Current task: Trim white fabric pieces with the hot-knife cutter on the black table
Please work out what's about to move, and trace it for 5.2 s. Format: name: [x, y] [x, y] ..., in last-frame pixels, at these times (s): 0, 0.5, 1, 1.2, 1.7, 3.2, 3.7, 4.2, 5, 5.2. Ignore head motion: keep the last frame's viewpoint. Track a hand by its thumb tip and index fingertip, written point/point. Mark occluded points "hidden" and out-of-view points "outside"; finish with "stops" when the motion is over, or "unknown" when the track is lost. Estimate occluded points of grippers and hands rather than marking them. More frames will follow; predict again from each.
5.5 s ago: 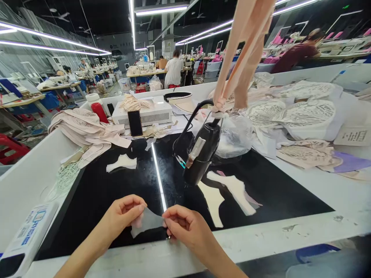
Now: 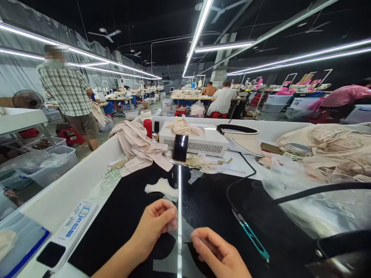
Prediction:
translucent white fabric piece: [177, 222] [180, 224] [180, 223] [181, 221] [180, 220] [182, 235] [178, 230] [179, 228] [176, 249] [177, 250]
left hand: [178, 208]/[173, 212] [171, 208]/[169, 210] [171, 207]/[168, 208] [171, 208]/[166, 211] [168, 207]/[163, 214] [179, 222]/[173, 223] [170, 210]/[166, 221] [169, 210]/[164, 219] [168, 211]/[163, 220] [167, 221]/[165, 231]

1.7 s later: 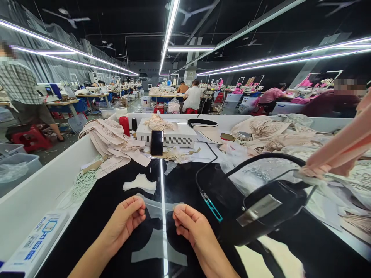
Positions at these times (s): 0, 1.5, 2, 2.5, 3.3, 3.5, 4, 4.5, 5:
translucent white fabric piece: [158, 208] [159, 221] [156, 218] [156, 216] [153, 235] [153, 235] [157, 246] stops
left hand: [146, 199]/[143, 207] [155, 210]/[151, 212] [147, 202]/[144, 212] [146, 201]/[143, 210] [144, 202]/[141, 211] [143, 211]/[142, 221] [156, 219]/[158, 228] [163, 229]/[156, 237] [150, 237]/[147, 247]
right hand: [173, 205]/[175, 218] [159, 230]/[157, 212] [165, 222]/[164, 228] [172, 213]/[173, 224] [166, 254]/[164, 261] [180, 226]/[166, 233] [167, 232]/[168, 246] [170, 239]/[170, 242] [171, 246]/[163, 245]

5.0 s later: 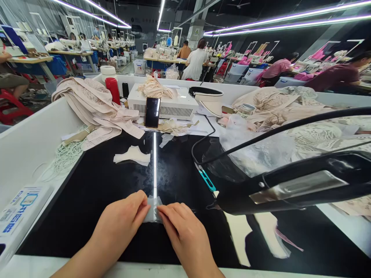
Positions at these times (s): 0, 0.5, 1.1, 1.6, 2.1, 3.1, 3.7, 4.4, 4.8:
translucent white fabric piece: [152, 212] [151, 211] [152, 211] [158, 204] [159, 206] [160, 208] stops
translucent white fabric piece: [152, 210] [151, 210] [151, 210] [155, 203] [156, 204] [158, 207] [158, 206] [158, 204] [161, 207]
left hand: [143, 204]/[141, 211] [142, 206]/[140, 214] [140, 205]/[138, 213] [150, 219]/[155, 217] [149, 220]/[154, 211] [153, 221]/[155, 209] [153, 222]/[155, 209] [156, 225]/[157, 209] [160, 230]/[158, 210]

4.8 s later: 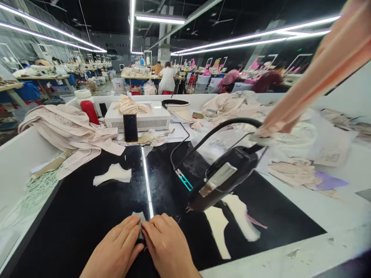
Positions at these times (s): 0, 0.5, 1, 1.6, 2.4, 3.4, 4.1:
black hot-knife cutter: [223, 178] [223, 178] [218, 183] [172, 180] [168, 180] hidden [164, 175]
translucent white fabric piece: [140, 222] [149, 236] stops
translucent white fabric piece: [140, 220] [149, 235] stops
right hand: [148, 226]/[144, 228] [154, 246]/[158, 245] [203, 212]/[226, 165] [151, 195]/[164, 174] [145, 193]/[162, 174] unknown

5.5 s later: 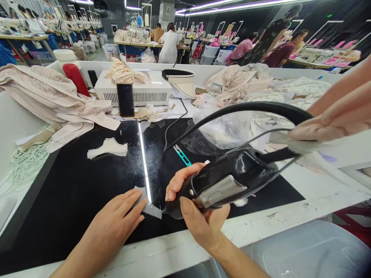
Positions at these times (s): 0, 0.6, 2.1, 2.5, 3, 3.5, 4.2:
black hot-knife cutter: [219, 184] [220, 188] [136, 158] [128, 158] [127, 158] [126, 166] [170, 164]
left hand: [142, 215]/[147, 200] [140, 215]/[148, 199] [105, 217]/[115, 206] [103, 217]/[113, 207] [99, 217]/[109, 207] [97, 213]/[107, 205] [113, 214]/[121, 209]
right hand: [179, 197]/[187, 173] [179, 203]/[184, 181] [102, 180]/[114, 155] [87, 183]/[111, 157] [97, 177]/[107, 160] [90, 186]/[107, 166] [137, 185]/[150, 155]

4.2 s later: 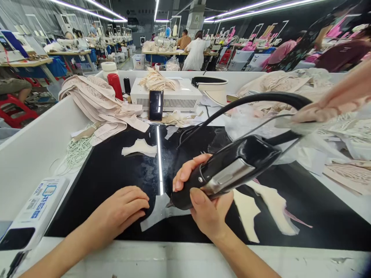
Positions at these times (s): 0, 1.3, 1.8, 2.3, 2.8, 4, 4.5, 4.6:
black hot-knife cutter: [226, 171] hidden [201, 171] [200, 184] [195, 189] [210, 171] [209, 170] [216, 172]
translucent white fabric piece: [161, 211] [161, 211] [161, 211] [161, 211] [161, 211] [154, 205] stops
translucent white fabric piece: [161, 210] [161, 210] [161, 210] [161, 210] [161, 210] [154, 205] stops
left hand: [144, 212]/[151, 209] [146, 236]/[159, 200] [148, 239]/[159, 200] [147, 239]/[161, 198] [148, 234]/[160, 203] [158, 229]/[165, 195] stops

